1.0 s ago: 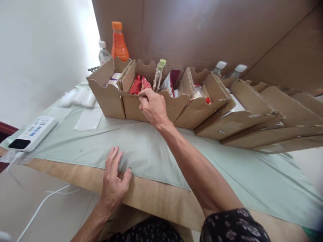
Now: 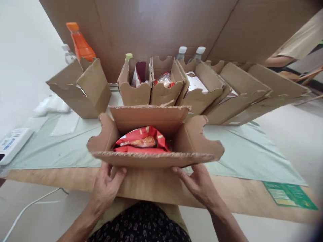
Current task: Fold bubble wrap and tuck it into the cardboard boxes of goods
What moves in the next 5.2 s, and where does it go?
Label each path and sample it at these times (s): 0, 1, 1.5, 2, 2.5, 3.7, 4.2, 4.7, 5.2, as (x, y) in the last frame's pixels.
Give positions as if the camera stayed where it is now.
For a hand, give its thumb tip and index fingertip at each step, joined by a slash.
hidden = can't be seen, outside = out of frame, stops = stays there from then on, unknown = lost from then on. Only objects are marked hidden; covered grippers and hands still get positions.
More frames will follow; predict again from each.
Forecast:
cardboard box of red snack bags: (151, 141) (171, 116) (171, 116) (171, 116) (171, 116) (171, 116) (168, 112) stops
long bubble wrap strip: (61, 106) (60, 103) (67, 134) (158, 159) (164, 163) (158, 166) stops
left hand: (123, 163)/(119, 152) (67, 103)/(59, 101) (66, 148)/(69, 149) (118, 165)/(121, 154) (137, 153)/(134, 137) (138, 168)/(140, 147) (143, 137)/(139, 125) (141, 151)/(131, 127) (108, 163)/(105, 153)
right hand: (174, 164)/(177, 163) (183, 149)/(187, 148) (192, 149)/(195, 145) (169, 165)/(165, 162) (199, 162)/(202, 157) (197, 172)/(195, 160) (183, 134)/(187, 136) (185, 149)/(191, 135) (215, 175)/(215, 165)

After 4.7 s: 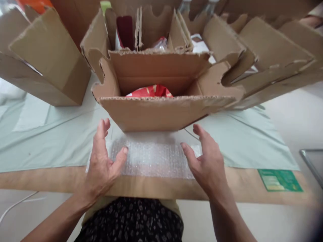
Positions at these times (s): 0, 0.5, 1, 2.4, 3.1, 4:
long bubble wrap strip: (150, 159) (150, 159) (130, 179) (95, 149) (92, 156) (97, 162)
left hand: (127, 147)/(110, 119) (89, 162)/(87, 149) (77, 156)/(73, 143) (93, 180)/(82, 161) (92, 184)/(89, 173) (89, 165)/(88, 155)
right hand: (181, 142)/(189, 124) (213, 168)/(213, 155) (178, 198)/(178, 181) (122, 174)/(112, 172) (110, 180)/(103, 178) (105, 176)/(102, 166)

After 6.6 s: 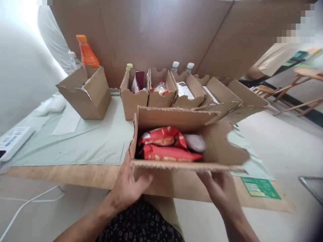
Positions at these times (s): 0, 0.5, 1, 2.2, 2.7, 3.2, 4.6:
cardboard box of red snack bags: (179, 143) (220, 150) (204, 126) (92, 123) (94, 118) (111, 93) (110, 92)
cardboard box of white and purple packs: (87, 93) (87, 93) (87, 93) (87, 93) (87, 93) (87, 93) (101, 142)
left hand: (149, 170)/(138, 143) (170, 169)/(152, 121) (157, 157)/(143, 117) (107, 166)/(79, 150) (117, 157)/(90, 139) (126, 120)/(111, 103) (29, 132)/(49, 126)
right hand: (195, 165)/(195, 168) (248, 175)/(257, 146) (232, 163)/(235, 133) (113, 105)/(116, 97) (116, 117)/(117, 112) (130, 115)/(127, 119) (135, 140)/(133, 136)

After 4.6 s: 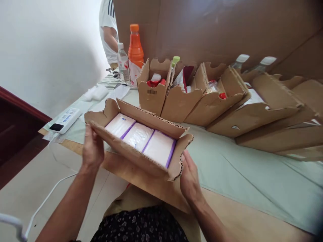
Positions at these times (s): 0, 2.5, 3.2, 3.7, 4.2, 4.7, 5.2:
cardboard box of white and purple packs: (139, 140) (212, 132) (212, 132) (212, 132) (211, 135) (223, 142) (226, 141)
short bubble wrap sheet: (90, 94) (92, 93) (118, 109) (153, 130) (146, 138) (146, 138) (162, 160)
left hand: (88, 119)/(100, 115) (92, 95)/(87, 90) unknown

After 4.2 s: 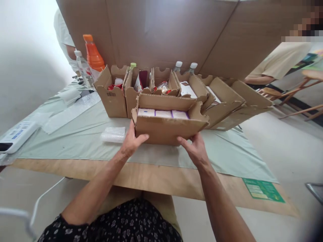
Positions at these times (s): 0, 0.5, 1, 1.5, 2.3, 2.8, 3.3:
short bubble wrap sheet: (113, 135) (113, 135) (124, 149) (144, 166) (151, 165) (150, 164) (155, 164)
left hand: (147, 135)/(140, 115) (131, 138)/(131, 114) (117, 155)/(120, 155) (111, 162)/(120, 159) (130, 152)/(134, 144) (133, 175)/(139, 162) (141, 183)/(146, 164)
right hand: (177, 137)/(184, 127) (181, 142)/(188, 136) (164, 169)/(163, 157) (159, 159)/(161, 158) (179, 173)/(186, 164) (161, 176)/(163, 160) (167, 177)/(165, 165)

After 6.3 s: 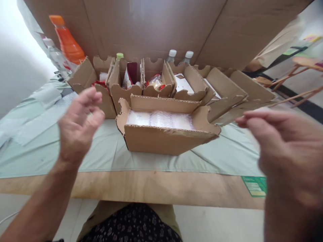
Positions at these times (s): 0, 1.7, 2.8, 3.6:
cardboard box of white and purple packs: (163, 126) (36, 138) (34, 98) (63, 87)
left hand: (103, 110)/(95, 83) (48, 167)/outside (58, 111)/outside unknown
right hand: (243, 115)/(238, 108) (79, 121)/(86, 100) (115, 138)/(115, 128) (113, 141)/(113, 130)

